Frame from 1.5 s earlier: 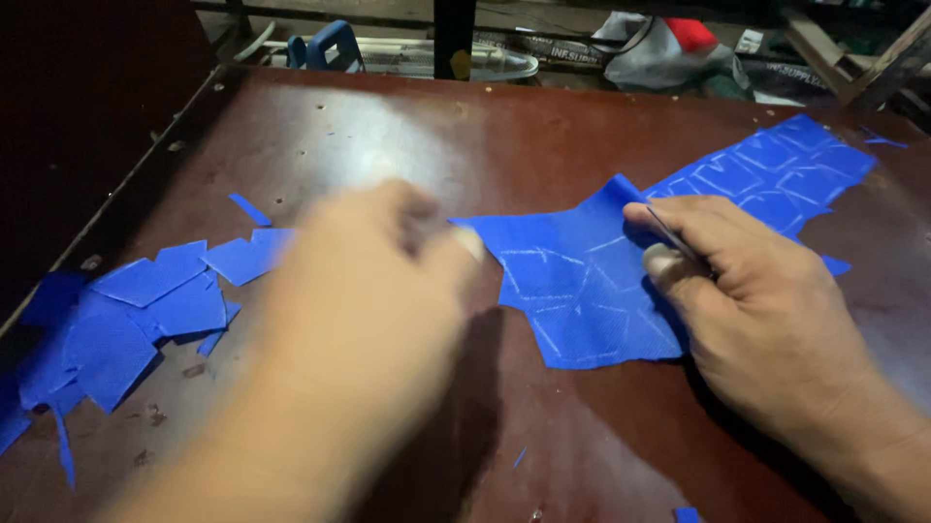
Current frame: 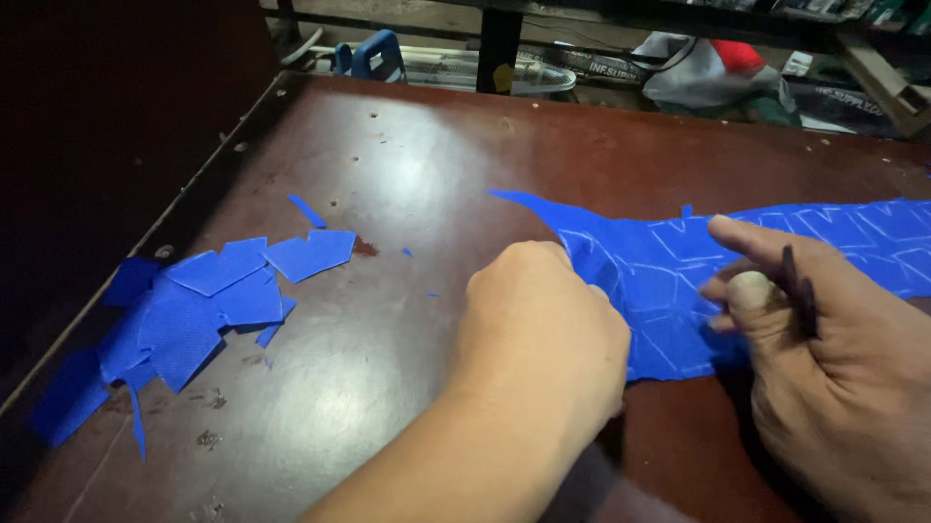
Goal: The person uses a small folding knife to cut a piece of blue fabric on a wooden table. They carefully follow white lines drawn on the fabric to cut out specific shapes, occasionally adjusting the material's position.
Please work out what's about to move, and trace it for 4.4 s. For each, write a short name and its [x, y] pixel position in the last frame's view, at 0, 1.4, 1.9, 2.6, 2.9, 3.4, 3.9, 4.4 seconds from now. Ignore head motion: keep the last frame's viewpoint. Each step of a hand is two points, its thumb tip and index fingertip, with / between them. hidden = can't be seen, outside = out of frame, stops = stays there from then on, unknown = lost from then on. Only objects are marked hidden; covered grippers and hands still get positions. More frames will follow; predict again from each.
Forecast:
long blue fabric strip with white markings: [698, 269] [708, 246] [687, 240] [646, 241] [646, 199] [648, 215] [654, 225] [649, 229]
black thread snips: [799, 295] [749, 418] [756, 416] [720, 298] [700, 327] [631, 369] [626, 367] [632, 344]
left hand: [599, 377]/[585, 352] [583, 241]/[597, 234] [573, 241]/[549, 242] [538, 231]/[540, 227] [527, 212]/[518, 196] [549, 216]/[533, 202] [552, 206]/[514, 185] [562, 222]/[522, 221]
right hand: [745, 267]/[709, 225] [724, 343]/[649, 364] [730, 329]/[647, 350] [712, 224]/[667, 240] [697, 254]/[622, 243] [617, 283]/[547, 309] [623, 270]/[557, 302] [628, 267]/[564, 295]

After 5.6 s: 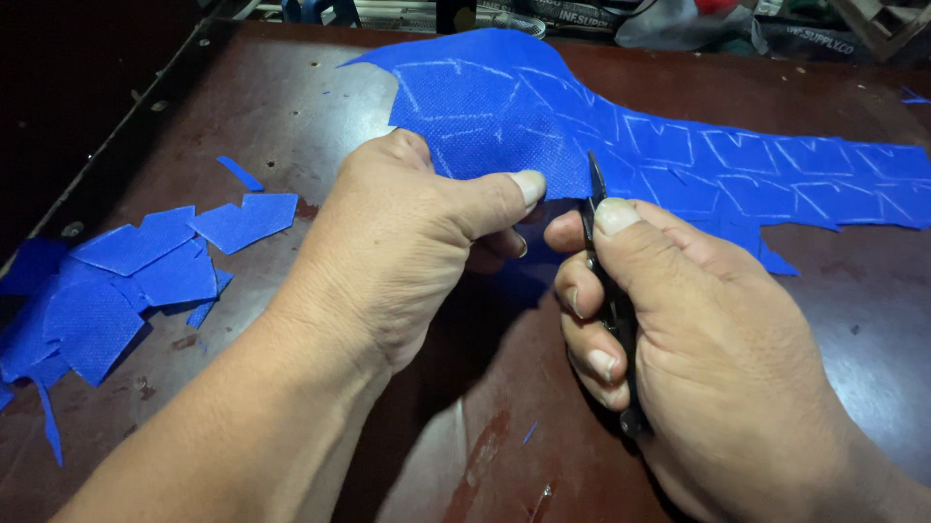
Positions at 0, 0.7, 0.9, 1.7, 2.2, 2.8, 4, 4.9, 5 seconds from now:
long blue fabric strip with white markings: [626, 157] [598, 156] [593, 155] [584, 152] [592, 156] [572, 153] [627, 318] [563, 187] [578, 187]
black thread snips: [614, 291] [611, 296] [614, 304] [607, 298] [613, 300] [646, 312] [610, 184] [603, 298] [596, 293]
left hand: [540, 179]/[476, 186] [535, 200]/[487, 200] [537, 203]/[509, 229] [521, 149]/[506, 190] [540, 173]/[532, 204] [511, 166]/[486, 194] [489, 182]/[491, 177] [477, 138]/[459, 158] [478, 139]/[459, 156]
right hand: [606, 208]/[548, 234] [593, 211]/[543, 243] [587, 211]/[544, 245] [593, 211]/[538, 246] [592, 209]/[557, 253] [612, 217]/[554, 266] [626, 200]/[651, 262] [569, 212]/[516, 286] [572, 207]/[517, 272]

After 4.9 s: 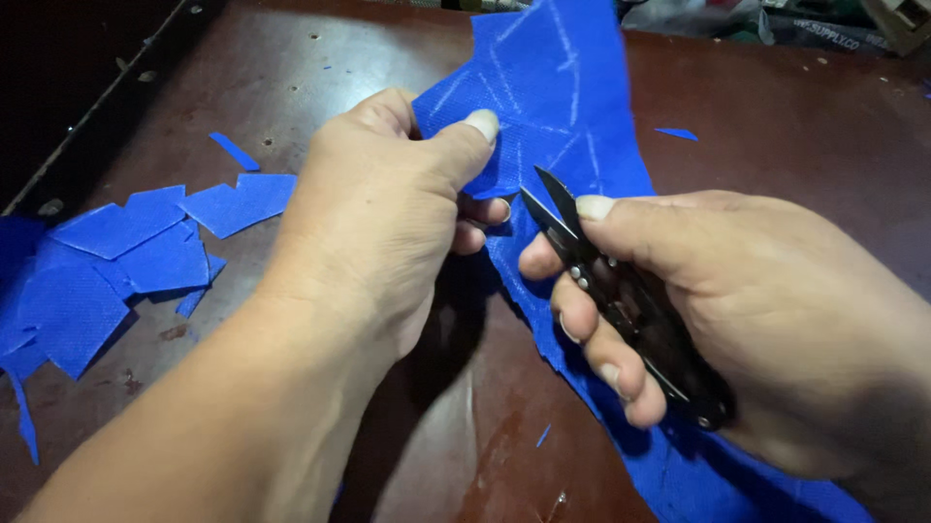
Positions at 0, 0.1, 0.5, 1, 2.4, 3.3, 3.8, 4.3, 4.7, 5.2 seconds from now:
long blue fabric strip with white markings: [582, 174] [598, 175] [608, 182] [596, 175] [629, 258] [629, 258] [624, 240] [620, 119] stops
black thread snips: [623, 293] [616, 288] [615, 304] [611, 297] [630, 191] [633, 142] [634, 168] [656, 242] [627, 239] [618, 233]
left hand: [493, 118]/[474, 140] [494, 119]/[474, 138] [493, 114]/[479, 132] [497, 124]/[475, 131] [420, 123]/[406, 123] [495, 145]/[421, 168] [540, 96]/[502, 117] [528, 99]/[506, 89] [525, 100]/[508, 101] [535, 118]/[518, 115]
right hand: [589, 201]/[530, 278] [593, 196]/[531, 264] [583, 207]/[525, 277] [591, 200]/[525, 271] [638, 203]/[633, 221] [638, 163]/[631, 186] [630, 186]/[621, 201] [623, 151]/[561, 217] [592, 158]/[548, 219] [578, 157]/[555, 202]

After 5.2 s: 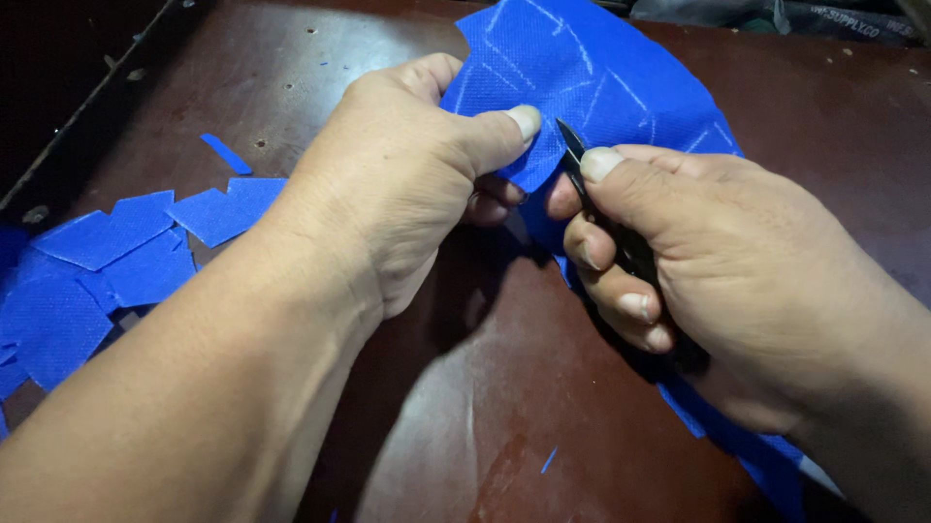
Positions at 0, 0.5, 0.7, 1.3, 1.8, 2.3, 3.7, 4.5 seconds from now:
long blue fabric strip with white markings: [626, 123] [626, 123] [635, 119] [640, 110] [642, 113] [640, 102] [637, 102] [685, 300]
black thread snips: [626, 244] [626, 245] [628, 244] [636, 249] [632, 237] [632, 232] [632, 233] [637, 224]
small angular blue fabric piece: hidden hidden hidden hidden hidden hidden [550, 171] [508, 113]
left hand: [537, 120]/[518, 117] [552, 136]/[527, 129] [555, 144]/[534, 131] [530, 89]/[499, 117] [542, 110]/[511, 137] [550, 120]/[508, 144] [568, 132]/[532, 167] [513, 92]/[499, 104]
right hand: [583, 162]/[558, 211] [586, 161]/[573, 219] [584, 156]/[578, 219] [587, 153]/[580, 219] [593, 145]/[595, 235] [594, 149]/[593, 222] [595, 145]/[598, 215] [616, 129]/[568, 180]

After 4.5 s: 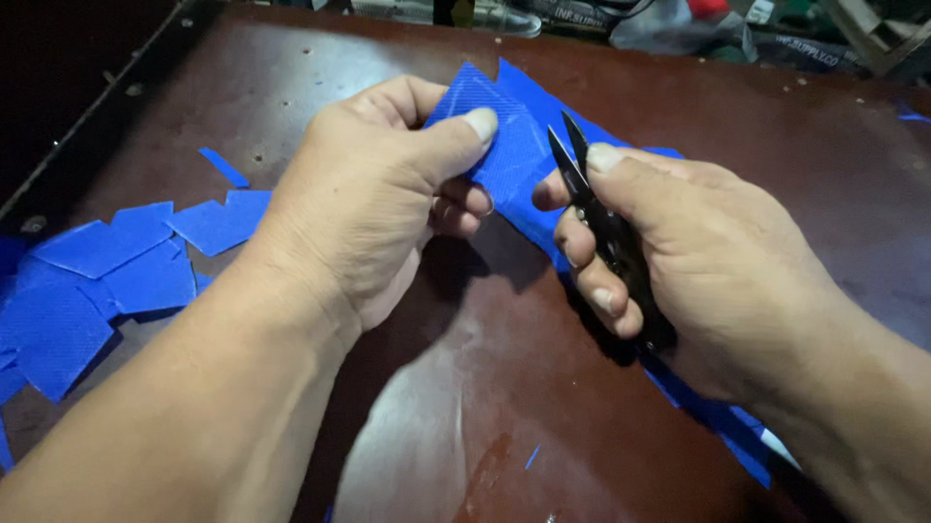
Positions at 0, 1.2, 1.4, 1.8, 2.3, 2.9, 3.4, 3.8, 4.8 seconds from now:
black thread snips: [611, 235] [668, 194] [664, 194] [666, 191] [702, 198] [675, 189] [647, 226] [627, 253] [658, 211]
small angular blue fabric piece: [492, 134] [563, 157] [552, 158] [523, 135] [517, 127] [566, 212] [534, 154] [525, 149] [564, 200]
left hand: [496, 115]/[484, 126] [545, 135]/[534, 166] [530, 157]/[525, 151] [501, 145]/[479, 118] [503, 146]/[481, 121] [554, 198]/[558, 204] [524, 137]/[506, 156] [514, 128]/[498, 155] [551, 195]/[541, 137]
right hand: [590, 149]/[547, 195] [674, 124]/[608, 177] [668, 129]/[605, 169] [676, 145]/[609, 151] [707, 136]/[653, 130] [604, 190]/[593, 185] [650, 147]/[580, 147] [611, 177]/[558, 209] [589, 223]/[609, 194]

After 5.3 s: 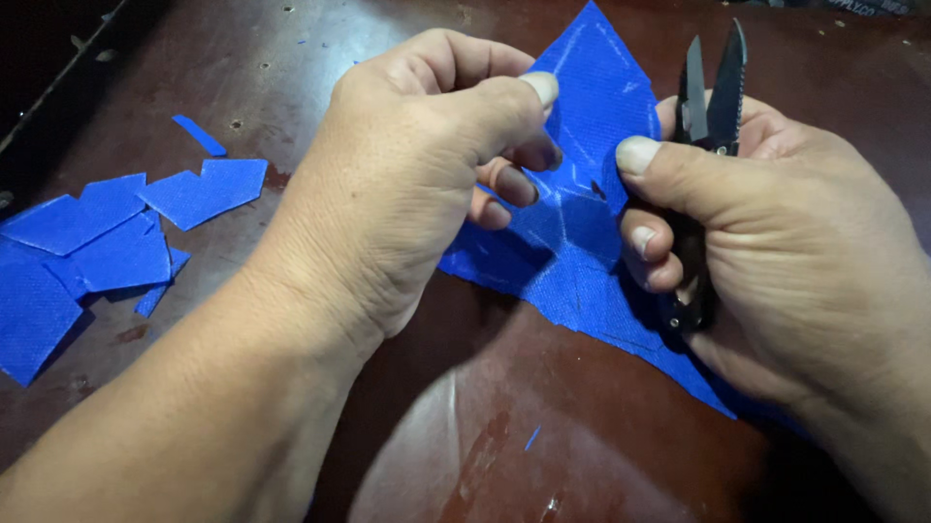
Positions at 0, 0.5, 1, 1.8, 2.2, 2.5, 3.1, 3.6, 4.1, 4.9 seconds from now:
black thread snips: [701, 167] [677, 169] [677, 183] [635, 213] [640, 219] [631, 218] [632, 221] [635, 222] [635, 218] [646, 219]
small angular blue fabric piece: [594, 105] [564, 165] [572, 70] [520, 65] [525, 78] [524, 79] [532, 85] [531, 80] stops
left hand: [548, 83]/[546, 91] [561, 63]/[527, 112] [550, 88]/[508, 102] [532, 63]/[493, 97] [530, 66]/[486, 113] [528, 63]/[491, 119] [537, 75]/[492, 121] [531, 84]/[503, 116] [531, 83]/[504, 119] [530, 71]/[484, 124]
right hand: [621, 150]/[666, 125] [603, 171]/[610, 151] [670, 84]/[592, 120] [630, 119]/[563, 152] [621, 124]/[566, 177] [606, 124]/[565, 183] [608, 125]/[572, 181] [612, 126]/[575, 185] [611, 125]/[576, 187] [626, 120]/[577, 180]

